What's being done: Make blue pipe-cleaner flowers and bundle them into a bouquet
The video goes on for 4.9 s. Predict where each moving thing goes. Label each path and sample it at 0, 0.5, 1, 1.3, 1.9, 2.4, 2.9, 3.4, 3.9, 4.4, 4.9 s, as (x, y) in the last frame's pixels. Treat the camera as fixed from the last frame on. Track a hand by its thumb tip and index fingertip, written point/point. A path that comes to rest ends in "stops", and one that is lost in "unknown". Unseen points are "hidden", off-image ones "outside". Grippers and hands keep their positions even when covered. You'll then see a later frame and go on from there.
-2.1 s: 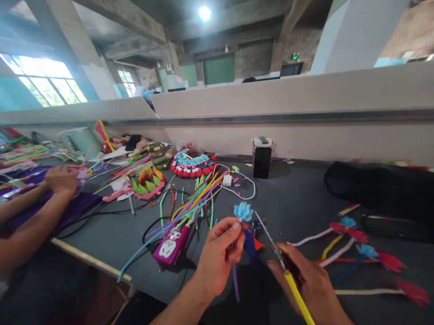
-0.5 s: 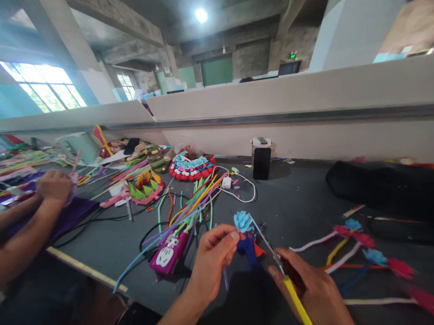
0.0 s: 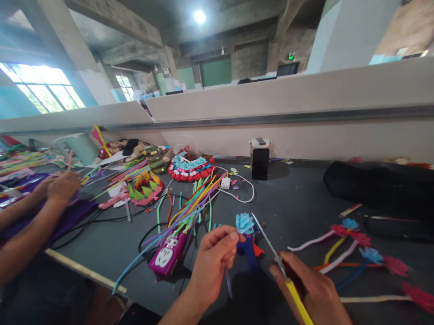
scissors with yellow and red handles: (285, 275) (284, 271) (284, 272) (284, 273) (284, 275) (292, 268) (294, 276) (287, 278) (287, 281) (287, 280) (293, 273)
left hand: (238, 234)/(242, 242) (236, 233)/(240, 242) (236, 233)/(240, 243) (238, 234)/(242, 244) (245, 238)/(250, 246) (243, 236)/(250, 244) (236, 233)/(246, 241) (240, 237)/(249, 246) (245, 239)/(250, 247) stops
right hand: (276, 270)/(275, 265) (275, 267)/(273, 256) (275, 267)/(273, 256) (276, 267)/(273, 256) (273, 271)/(272, 273) (279, 262)/(276, 264) (277, 270)/(278, 261) (277, 273)/(277, 263) (278, 274)/(277, 265) (277, 276)/(277, 274) (279, 266)/(278, 266)

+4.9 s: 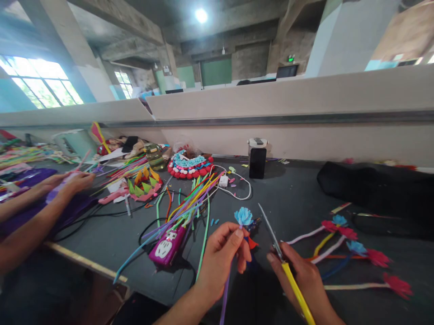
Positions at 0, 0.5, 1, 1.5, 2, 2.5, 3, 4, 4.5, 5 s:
scissors with yellow and red handles: (283, 262) (276, 266) (277, 262) (278, 259) (280, 258) (282, 258) (276, 263) (272, 265) (278, 256) (270, 249)
left hand: (243, 229)/(247, 238) (236, 226)/(239, 234) (237, 228)/(241, 233) (239, 228)/(242, 234) (241, 230)/(243, 235) (241, 231)/(240, 232) (237, 229)/(235, 232) (234, 227)/(233, 238) (235, 227)/(238, 234) (239, 224)/(240, 231)
right hand: (271, 256)/(270, 256) (273, 261)/(272, 250) (277, 259)/(274, 245) (279, 260)/(277, 243) (285, 258)/(279, 244) (279, 254)/(279, 242) (275, 260)/(273, 247) (271, 264)/(267, 252) (273, 254)/(270, 244) (275, 254)/(268, 235)

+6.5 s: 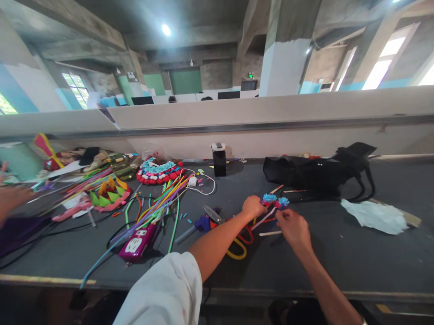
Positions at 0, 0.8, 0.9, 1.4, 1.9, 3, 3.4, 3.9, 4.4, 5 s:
blue flower with purple stem: hidden (202, 188) (204, 190) (211, 187) (214, 189) (217, 183) (215, 193) (217, 182) (232, 186) (232, 188)
blue flower with yellow stem: (269, 200) (216, 176) (216, 178) (215, 183) (215, 183) (215, 180) (214, 182) (220, 177) (241, 183) (239, 181)
blue flower with dark blue stem: (283, 203) (221, 176) (221, 178) (219, 182) (223, 187) (223, 180) (223, 190) (225, 182) (242, 188) (241, 185)
left hand: (267, 212)/(261, 208) (220, 193)/(219, 195) (220, 194)/(218, 196) (216, 194)/(225, 195) (221, 195)/(228, 197) (222, 196)/(229, 193) (224, 198)/(231, 197) (219, 194)/(222, 202) (229, 199)/(230, 208) (232, 206)/(236, 210)
right hand: (278, 212)/(278, 220) (224, 194)/(224, 198) (224, 195)/(224, 199) (227, 199)/(227, 202) (224, 203)/(221, 201) (221, 201)/(224, 207) (220, 202)/(221, 203) (228, 199)/(228, 195) (232, 193)/(229, 193) unknown

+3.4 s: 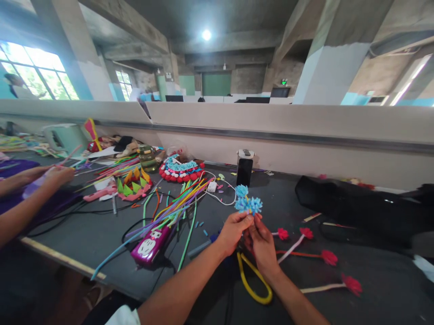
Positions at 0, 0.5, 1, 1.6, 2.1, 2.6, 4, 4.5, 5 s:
blue flower with purple stem: (242, 208) (246, 195) (266, 204) (266, 207) (263, 203) (255, 199) (267, 199) (245, 188) (232, 184)
blue flower with yellow stem: (243, 194) (251, 190) (278, 203) (276, 200) (275, 199) (266, 199) (279, 195) (265, 191) (234, 181)
blue flower with dark blue stem: (255, 208) (259, 198) (281, 212) (282, 209) (278, 210) (275, 211) (276, 206) (253, 191) (238, 182)
left hand: (255, 218)/(261, 217) (248, 211)/(249, 220) (262, 221)/(260, 231) (264, 230)/(268, 236) (259, 223)/(266, 232) (257, 219)/(258, 227) (260, 227)/(262, 232) (252, 217)/(252, 216) (241, 206)/(242, 206)
right hand: (249, 220)/(247, 220) (257, 219)/(257, 212) (264, 213)/(260, 211) unknown

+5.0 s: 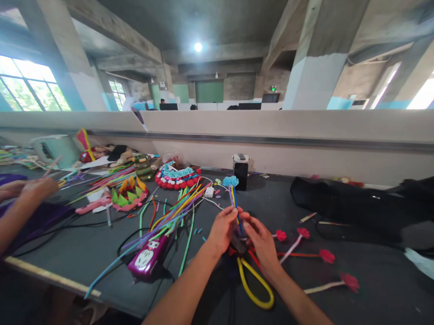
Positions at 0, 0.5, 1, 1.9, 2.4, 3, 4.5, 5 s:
blue flower with purple stem: (229, 188) (223, 187) (231, 190) (247, 188) (275, 212) (274, 207) (278, 207) (272, 202)
blue flower with yellow stem: (231, 185) (229, 184) (234, 186) (247, 179) (272, 200) (271, 191) (273, 194) (267, 192)
blue flower with dark blue stem: (235, 186) (227, 187) (235, 188) (253, 191) (282, 213) (285, 215) (264, 199) (259, 200)
left hand: (239, 209)/(240, 209) (237, 208)/(238, 208) (241, 211)/(243, 211) (244, 212)/(246, 217) (248, 233)/(257, 226) (254, 220)/(256, 228) (258, 223)/(257, 232) (256, 225)/(259, 228)
right hand: (246, 222)/(243, 216) (242, 227)/(238, 227) (241, 229)/(238, 232) (249, 223)/(247, 219) (257, 217)/(252, 219) (258, 216)/(252, 219) stops

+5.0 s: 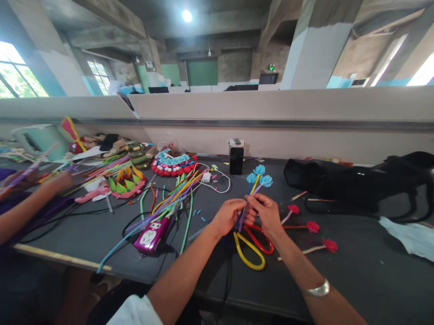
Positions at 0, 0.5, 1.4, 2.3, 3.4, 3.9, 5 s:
blue flower with purple stem: (264, 183) (263, 184) (237, 171) (238, 172) (234, 173) (236, 174) (252, 180)
blue flower with yellow stem: (259, 174) (257, 175) (227, 165) (230, 165) (224, 166) (228, 167) (251, 167)
blue flower with dark blue stem: (252, 181) (250, 182) (226, 173) (228, 173) (223, 174) (226, 174) (241, 175)
left hand: (249, 204)/(252, 207) (250, 205)/(251, 207) (237, 194)/(240, 194) (237, 194)/(241, 197) (233, 192)/(236, 192) (233, 192)/(236, 193) (239, 193)/(242, 198)
right hand: (249, 197)/(248, 201) (249, 198)/(248, 202) (236, 208)/(235, 209) (236, 209)/(233, 210) (233, 211)/(232, 216) (233, 213)/(232, 218) (248, 199)/(244, 202)

